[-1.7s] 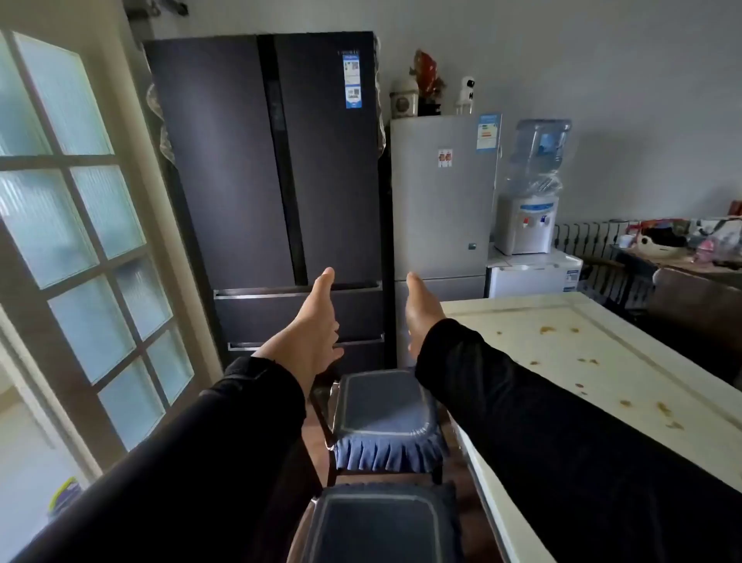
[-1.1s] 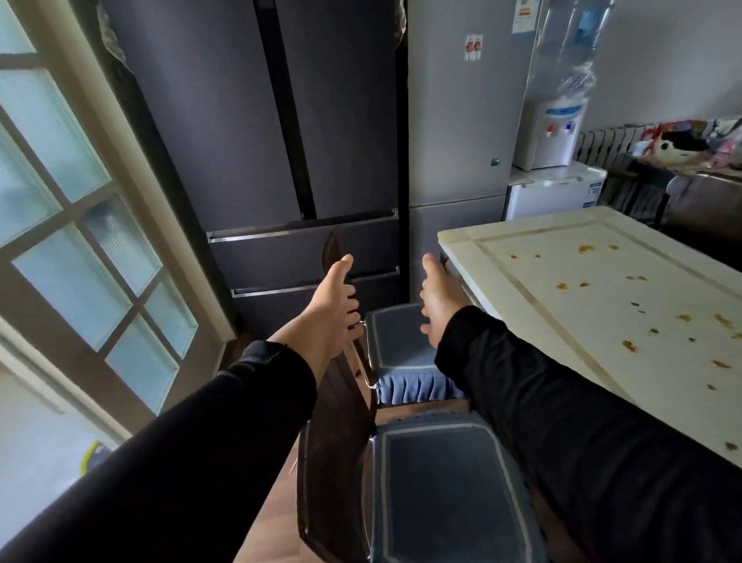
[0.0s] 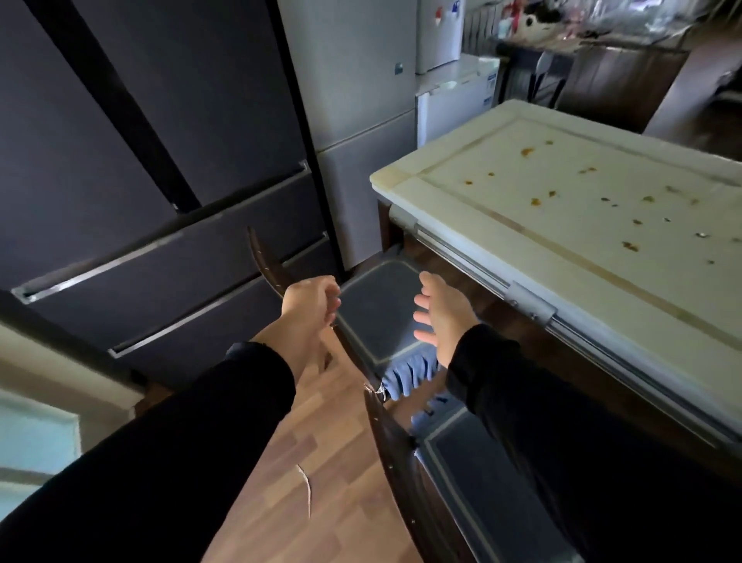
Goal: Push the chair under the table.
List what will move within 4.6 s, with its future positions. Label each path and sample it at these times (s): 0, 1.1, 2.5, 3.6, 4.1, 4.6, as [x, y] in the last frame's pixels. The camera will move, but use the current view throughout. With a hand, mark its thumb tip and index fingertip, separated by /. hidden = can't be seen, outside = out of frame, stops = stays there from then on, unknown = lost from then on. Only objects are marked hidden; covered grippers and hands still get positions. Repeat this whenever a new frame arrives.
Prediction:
wooden chair with blue cushion: [362, 319] [362, 319] [379, 316] [415, 291] [423, 285] [431, 279]
left hand: [335, 291]/[338, 287] [254, 260]/[277, 253] [284, 262]/[290, 269] [356, 221]/[366, 228] [381, 207]/[391, 214] [397, 197]/[409, 203]
right hand: [423, 280]/[415, 291] [334, 279]/[345, 301] [324, 308]/[330, 309] [407, 252]/[413, 257] [433, 236]/[438, 239] [445, 226]/[451, 228]

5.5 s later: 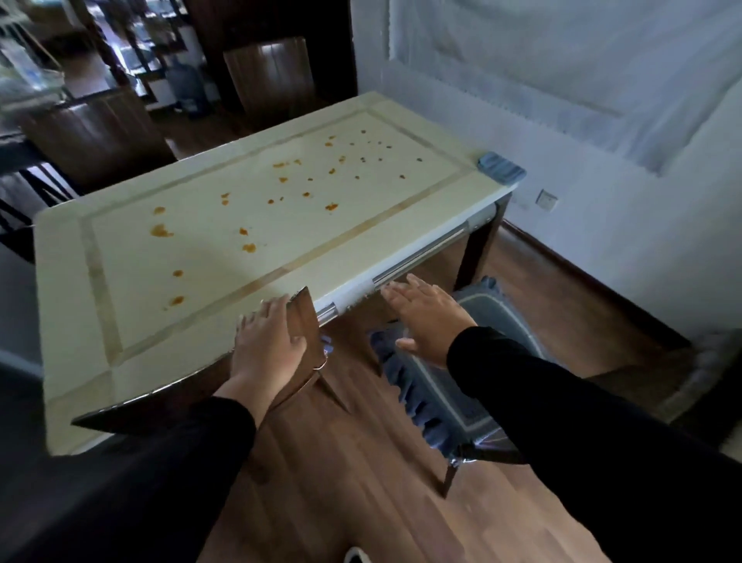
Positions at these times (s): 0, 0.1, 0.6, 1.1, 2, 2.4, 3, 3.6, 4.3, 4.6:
wooden chair with blue cushion: [203, 389] [238, 382] stops
wooden chair with blue cushion: [464, 400] [464, 400] [464, 400] [464, 400] [475, 374] [466, 350] [439, 298] [437, 270] [441, 241] [451, 226]
left hand: [298, 338]/[283, 298] [368, 335]/[356, 292] [613, 373]/[587, 341] [613, 371]/[582, 348] [620, 408]/[612, 396] [564, 363]/[560, 358] [476, 277]/[475, 279] [452, 240]/[450, 240] [437, 224]/[438, 225] [448, 227]/[444, 235]
right hand: [394, 336]/[385, 280] [443, 341]/[432, 283] [646, 379]/[625, 322] [662, 364]/[639, 315] [670, 359]/[655, 360] [623, 319]/[608, 320] [531, 245]/[518, 246] [493, 213]/[486, 216] [479, 200]/[472, 204] [485, 203]/[472, 199]

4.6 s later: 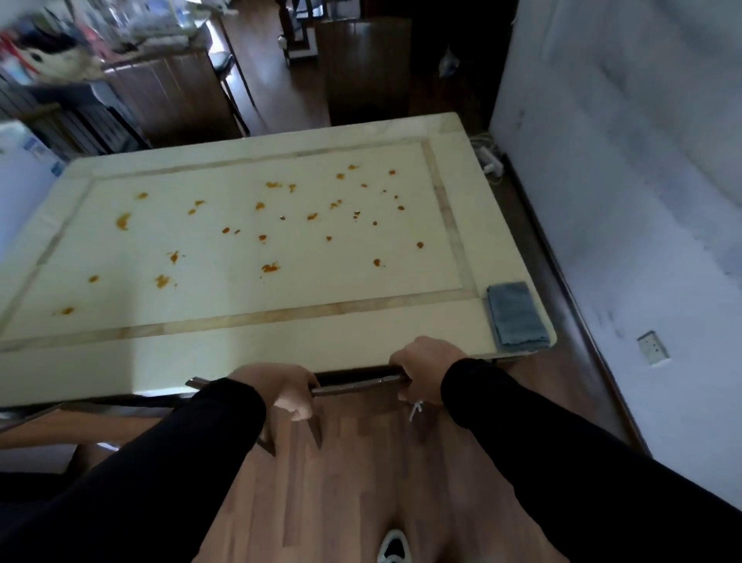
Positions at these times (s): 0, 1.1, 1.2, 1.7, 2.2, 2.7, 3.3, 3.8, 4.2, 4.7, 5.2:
wooden chair with blue cushion: [354, 389] [331, 390] stops
left hand: [293, 417]/[310, 410] [583, 184]/[594, 186] [572, 178]/[581, 177] [543, 109]/[534, 122] [499, 55]/[500, 56] [451, 14]/[455, 12] outside outside [348, 2]/outside [299, 7]/[299, 3] outside
right hand: [396, 395]/[398, 370] [642, 184]/[634, 194] [645, 169]/[646, 172] [615, 91]/[610, 92] [549, 35]/[543, 36] outside outside outside outside outside outside

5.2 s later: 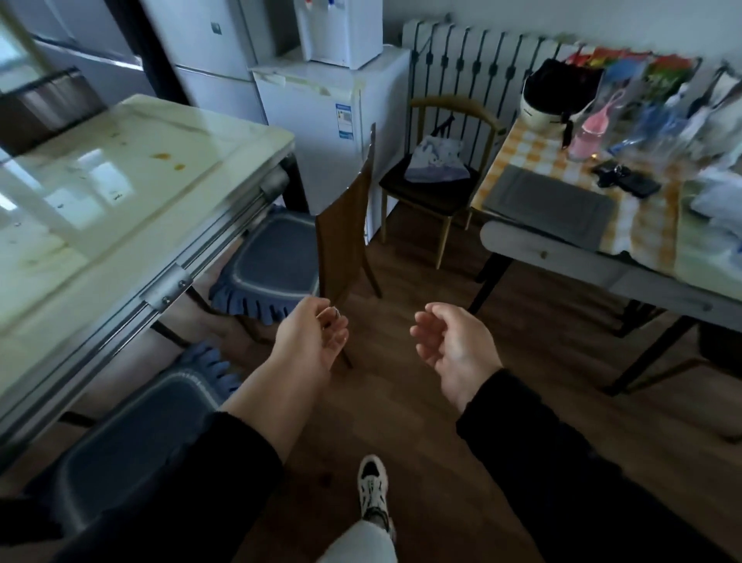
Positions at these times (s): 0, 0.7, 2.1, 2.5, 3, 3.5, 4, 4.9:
wooden chair with blue cushion: [301, 250] [301, 250] [320, 226] [313, 224] [304, 223] [293, 224] [279, 218] [271, 217]
left hand: [329, 306]/[335, 306] [321, 182]/[325, 177] [348, 197]/[344, 199] [340, 195]/[337, 196] [320, 189]/[315, 189] [294, 182]/[290, 183] [264, 174]/[263, 176] [251, 171]/[250, 173]
right hand: [432, 309]/[423, 306] [396, 149]/[388, 151] [365, 166]/[361, 172] [357, 166]/[351, 173] [337, 159]/[333, 165] [315, 154]/[311, 162] [290, 149]/[285, 156] [279, 146]/[272, 154]

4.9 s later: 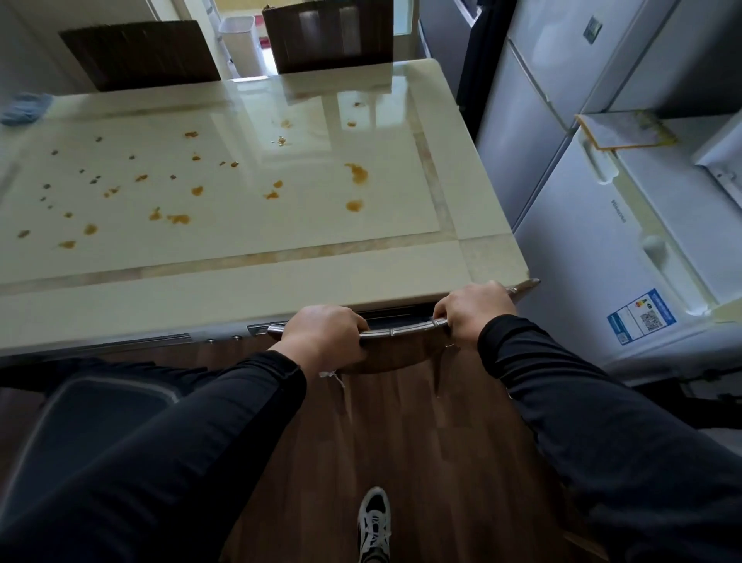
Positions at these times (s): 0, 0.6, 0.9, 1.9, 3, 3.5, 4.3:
wooden chair with blue cushion: [394, 340] [399, 329] [425, 323] [357, 351] stops
wooden chair with blue cushion: [81, 424] [81, 424] [81, 424] [81, 424] [56, 515] [30, 519] [20, 446]
left hand: [361, 347]/[370, 335] [353, 379]/[342, 319] [251, 486]/[224, 430] outside outside outside outside
right hand: [455, 324]/[438, 320] [411, 378]/[417, 320] [275, 480]/[290, 414] outside outside outside outside

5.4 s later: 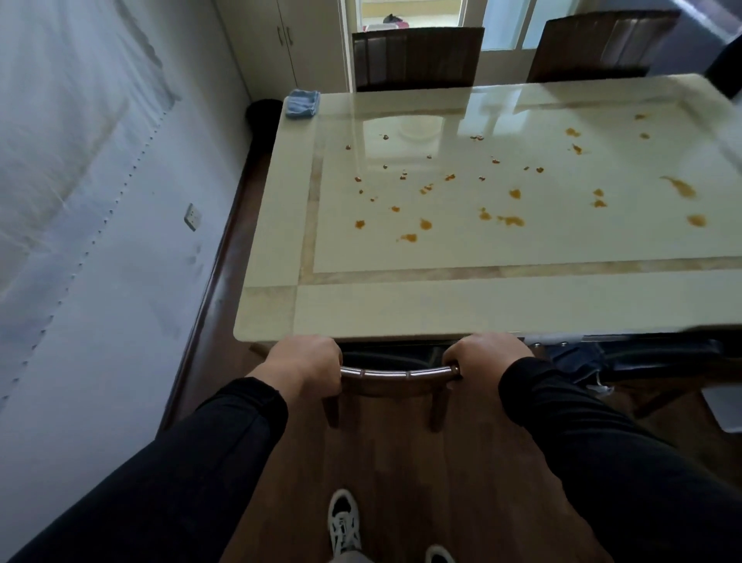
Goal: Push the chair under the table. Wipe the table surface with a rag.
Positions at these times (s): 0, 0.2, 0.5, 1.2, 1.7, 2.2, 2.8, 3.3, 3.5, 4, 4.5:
wooden chair with blue cushion: [392, 374] [381, 372] [374, 369] [301, 315] [301, 315] [301, 315] hidden hidden hidden hidden hidden
folded blue rag: [301, 103] [301, 103] [301, 103] [301, 103] [301, 103] [301, 103] [301, 103] [303, 99] [303, 98] [308, 136] [315, 149]
left hand: [331, 376]/[336, 375] [331, 377]/[335, 376] [332, 378]/[332, 375] [298, 267]/[306, 262] [246, 206]/[255, 213] [269, 165]/[280, 175] [302, 115]/[304, 106] [308, 114]/[310, 103] [314, 108]/[315, 109] [332, 121]/[333, 126] [353, 129]/[370, 127]
right hand: [451, 378]/[453, 370] [451, 377]/[448, 369] [448, 391]/[448, 367] [319, 268]/[335, 257] [266, 215]/[288, 222] [290, 163]/[307, 170] [306, 133]/[322, 139] [297, 119]/[313, 126] [301, 126]/[316, 134] [318, 132]/[331, 134] [297, 144]/[323, 136]

